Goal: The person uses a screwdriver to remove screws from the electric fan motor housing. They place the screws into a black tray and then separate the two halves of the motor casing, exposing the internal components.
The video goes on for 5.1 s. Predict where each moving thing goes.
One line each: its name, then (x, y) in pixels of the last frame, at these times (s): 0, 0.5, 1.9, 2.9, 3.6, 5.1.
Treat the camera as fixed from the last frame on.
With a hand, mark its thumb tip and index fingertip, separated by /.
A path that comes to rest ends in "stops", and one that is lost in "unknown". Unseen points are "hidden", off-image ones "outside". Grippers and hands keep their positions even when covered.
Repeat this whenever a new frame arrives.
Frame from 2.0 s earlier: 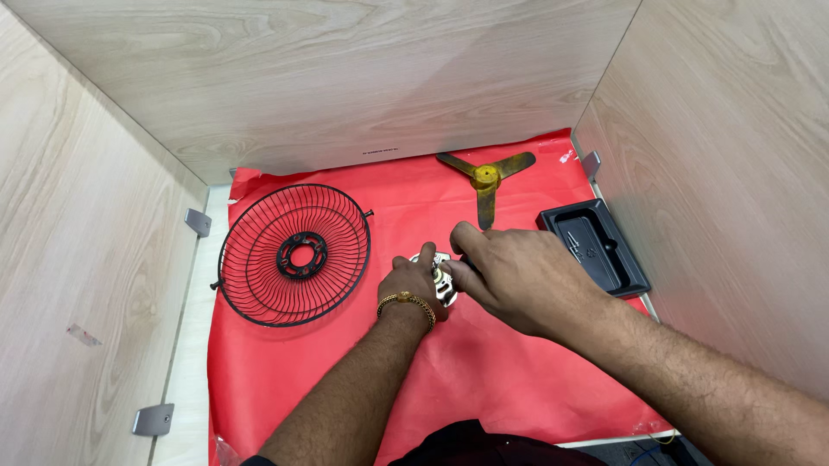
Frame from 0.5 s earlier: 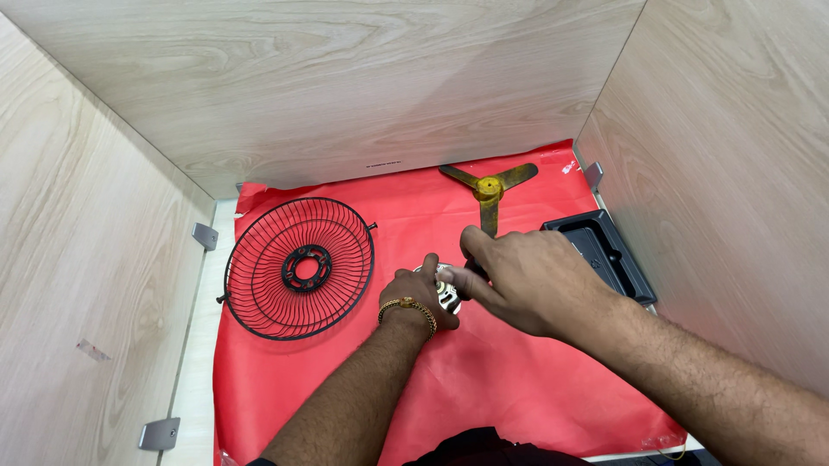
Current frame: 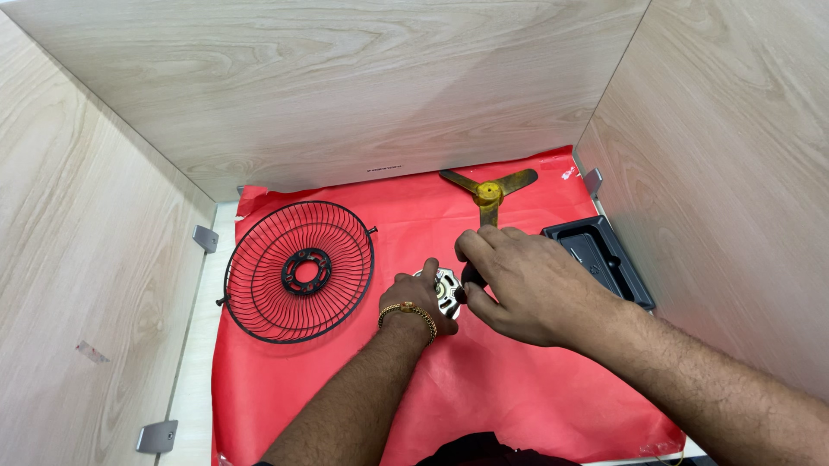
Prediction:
right hand: (452, 281)/(471, 261) (468, 284)/(495, 274) (445, 299)/(455, 258) (453, 290)/(463, 260) (457, 289)/(479, 263) (454, 287)/(467, 267)

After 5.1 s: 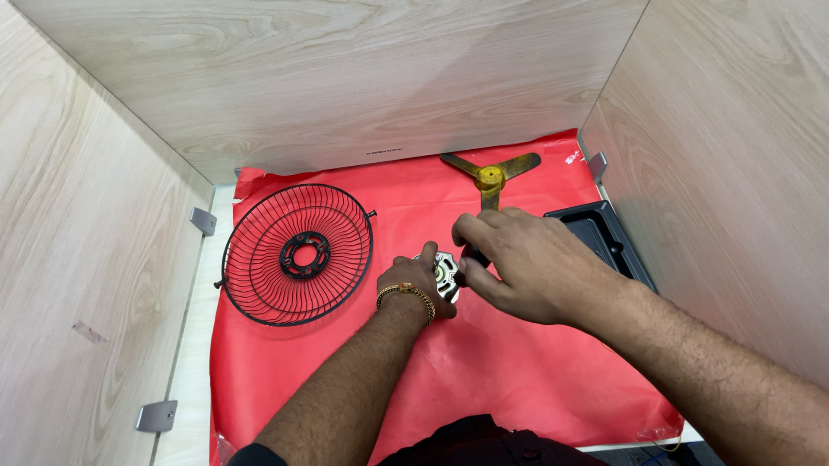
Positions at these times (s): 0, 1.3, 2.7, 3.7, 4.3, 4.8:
right hand: (457, 264)/(470, 245) (455, 266)/(467, 239) (463, 269)/(484, 248) (463, 267)/(480, 238) (459, 266)/(478, 241) (472, 267)/(495, 254)

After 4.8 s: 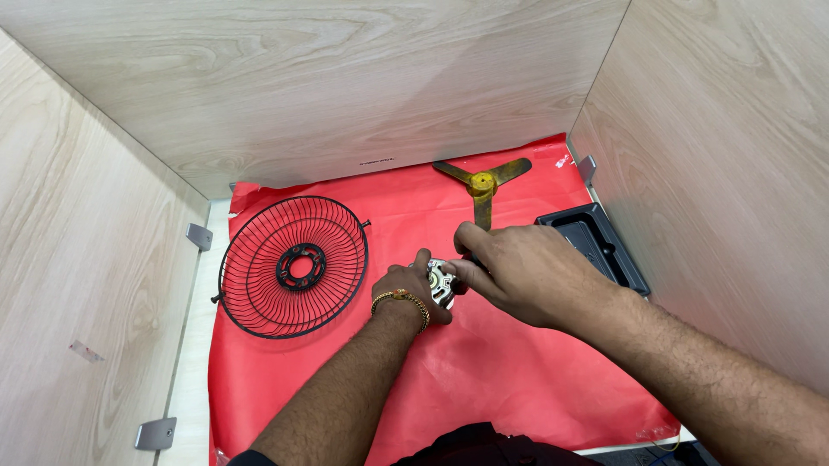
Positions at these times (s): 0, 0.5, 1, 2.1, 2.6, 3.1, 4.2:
right hand: (463, 272)/(486, 259) (449, 281)/(473, 255) (457, 266)/(475, 256) (448, 280)/(468, 260) (452, 273)/(469, 258) (455, 270)/(482, 258) (455, 270)/(480, 259)

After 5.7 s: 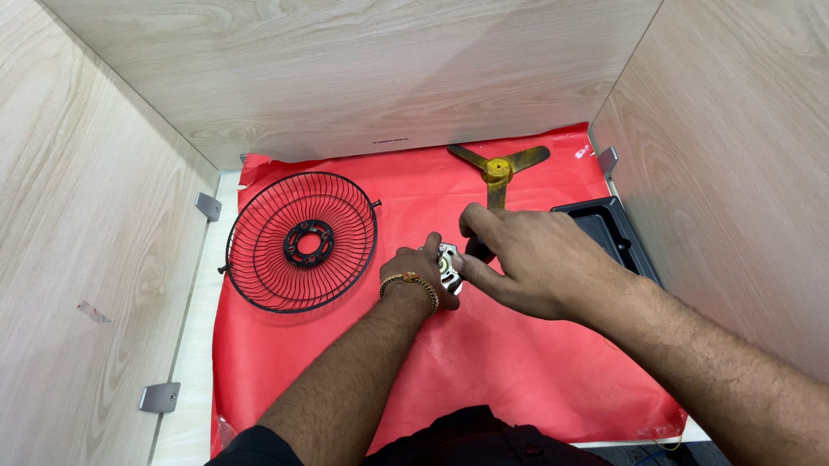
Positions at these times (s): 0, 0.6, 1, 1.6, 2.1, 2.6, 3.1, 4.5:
right hand: (465, 263)/(483, 242) (472, 256)/(480, 226) (473, 256)/(496, 240) (473, 252)/(486, 230) (474, 252)/(496, 247) (476, 240)/(485, 225) (471, 249)/(499, 245) (474, 250)/(494, 244)

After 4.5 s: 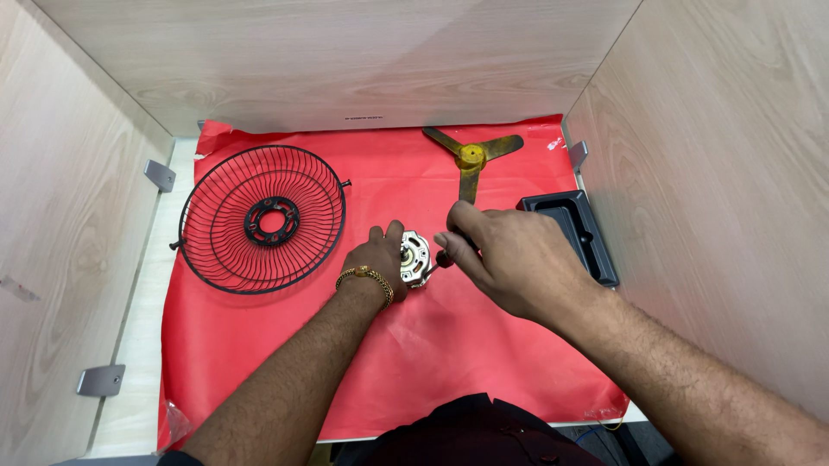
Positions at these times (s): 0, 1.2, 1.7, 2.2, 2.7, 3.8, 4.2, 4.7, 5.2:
right hand: (448, 244)/(469, 238) (458, 240)/(481, 238) (450, 241)/(469, 238) (443, 247)/(470, 228) (440, 248)/(451, 239) (439, 253)/(466, 232) (451, 249)/(470, 255) (438, 251)/(448, 221) (450, 246)/(474, 250)

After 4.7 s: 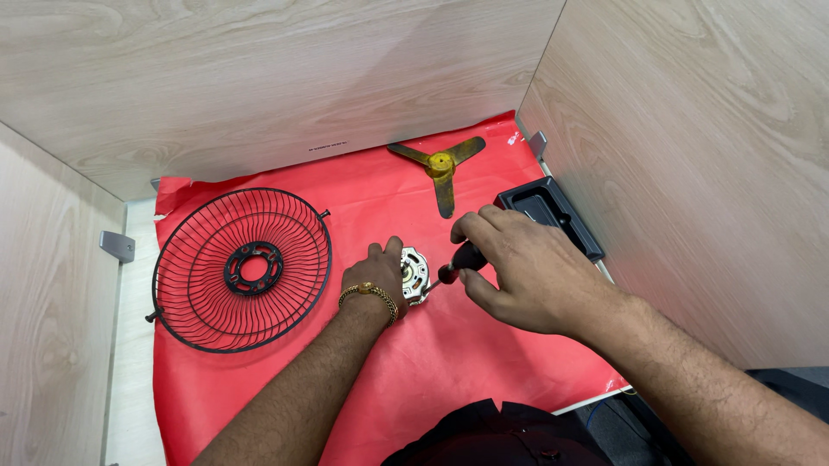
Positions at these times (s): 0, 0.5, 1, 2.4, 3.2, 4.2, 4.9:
right hand: (453, 268)/(456, 237) (460, 261)/(482, 259) (444, 263)/(455, 233) (459, 274)/(465, 238) (469, 257)/(478, 233) (449, 271)/(469, 237) (445, 276)/(450, 249)

